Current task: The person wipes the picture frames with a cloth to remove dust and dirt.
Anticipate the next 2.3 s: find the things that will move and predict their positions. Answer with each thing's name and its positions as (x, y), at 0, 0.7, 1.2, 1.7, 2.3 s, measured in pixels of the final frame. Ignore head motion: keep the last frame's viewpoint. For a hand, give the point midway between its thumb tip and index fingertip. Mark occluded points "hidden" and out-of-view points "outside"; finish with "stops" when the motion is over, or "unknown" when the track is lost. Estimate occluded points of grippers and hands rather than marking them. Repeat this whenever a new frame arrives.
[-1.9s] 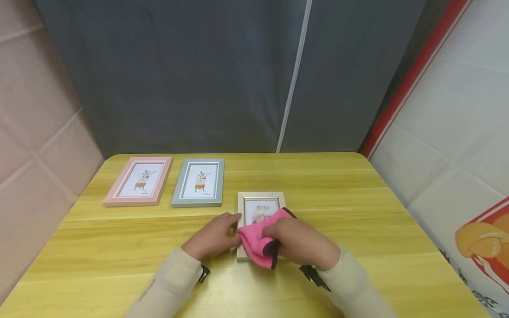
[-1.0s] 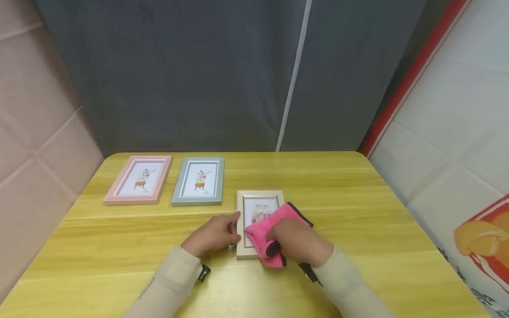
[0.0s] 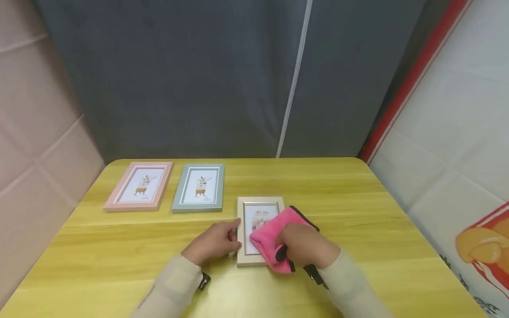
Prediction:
pink cloth with black trim: (282, 237) (331, 213) (331, 214) (331, 215) (330, 210)
cream picture frame: (262, 230) (264, 229) (264, 229) (266, 202) (267, 177)
left hand: (240, 234) (240, 239) (244, 262) (245, 227) (251, 195)
right hand: (284, 258) (322, 220) (324, 226) (325, 229) (320, 217)

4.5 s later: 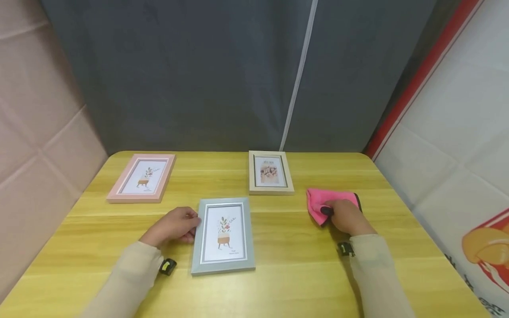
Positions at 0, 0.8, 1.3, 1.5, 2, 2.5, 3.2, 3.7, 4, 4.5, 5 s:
pink cloth with black trim: (332, 204) (297, 201) (267, 231) (267, 253) (268, 246) (262, 225) (262, 218) (261, 241) (260, 248) (258, 216) (259, 252)
light blue picture frame: (224, 233) (246, 240) stops
left hand: (197, 224) (221, 224) stops
right hand: (328, 213) (308, 203) (270, 244) (271, 269) (268, 266) (256, 240) (255, 230) (267, 256) (261, 266) (255, 228) (261, 271)

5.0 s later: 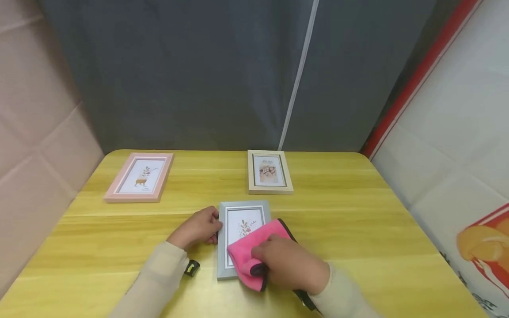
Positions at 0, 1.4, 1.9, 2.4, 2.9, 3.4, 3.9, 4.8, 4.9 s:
pink cloth with black trim: (260, 252) (258, 242) (261, 249) (257, 228) (258, 241) (260, 247) (257, 221) (260, 259) (260, 258)
right hand: (263, 271) (262, 259) (260, 268) (262, 243) (265, 258) (262, 266) (259, 234) (264, 279) (262, 276)

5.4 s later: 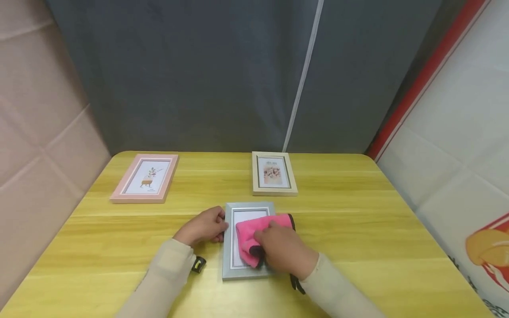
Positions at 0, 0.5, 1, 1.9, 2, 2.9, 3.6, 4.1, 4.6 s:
pink cloth with black trim: (263, 238) (261, 219) (282, 209) (257, 210) (267, 210) (258, 214) (279, 213) (265, 216) (257, 213)
right hand: (263, 252) (262, 229) (275, 217) (256, 226) (264, 223) (255, 230) (273, 224) (258, 228) (257, 230)

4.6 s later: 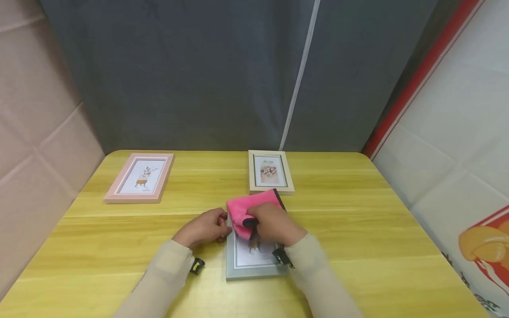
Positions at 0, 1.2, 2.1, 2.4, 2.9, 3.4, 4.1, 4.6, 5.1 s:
pink cloth with black trim: (254, 212) (252, 213) (258, 210) (250, 230) (252, 249) (252, 227) (248, 231) (251, 249) (250, 218)
left hand: (228, 230) (228, 229) (235, 254) (236, 250) (229, 255) (237, 253) (234, 250) (229, 256) (236, 253)
right hand: (254, 230) (246, 230) (260, 211) (248, 241) (250, 267) (245, 245) (246, 241) (242, 263) (243, 229)

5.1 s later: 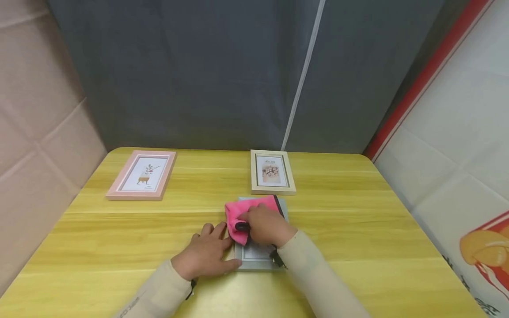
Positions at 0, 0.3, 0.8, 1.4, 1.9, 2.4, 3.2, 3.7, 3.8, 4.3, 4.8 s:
pink cloth with black trim: (252, 217) (253, 212) (250, 222) (251, 247) (251, 218) (251, 210) (257, 244) (261, 243) (268, 242) (245, 252) (252, 252)
light blue picture frame: (262, 232) (262, 233) (262, 233) (263, 233) (261, 231) (262, 231) (260, 230) (252, 230) stops
left hand: (238, 252) (237, 253) (237, 250) (231, 254) (238, 252) (238, 247) (234, 219) (228, 221) stops
right hand: (245, 228) (243, 218) (248, 235) (246, 262) (244, 228) (251, 222) (249, 259) (254, 265) (262, 265) (245, 263) (246, 271)

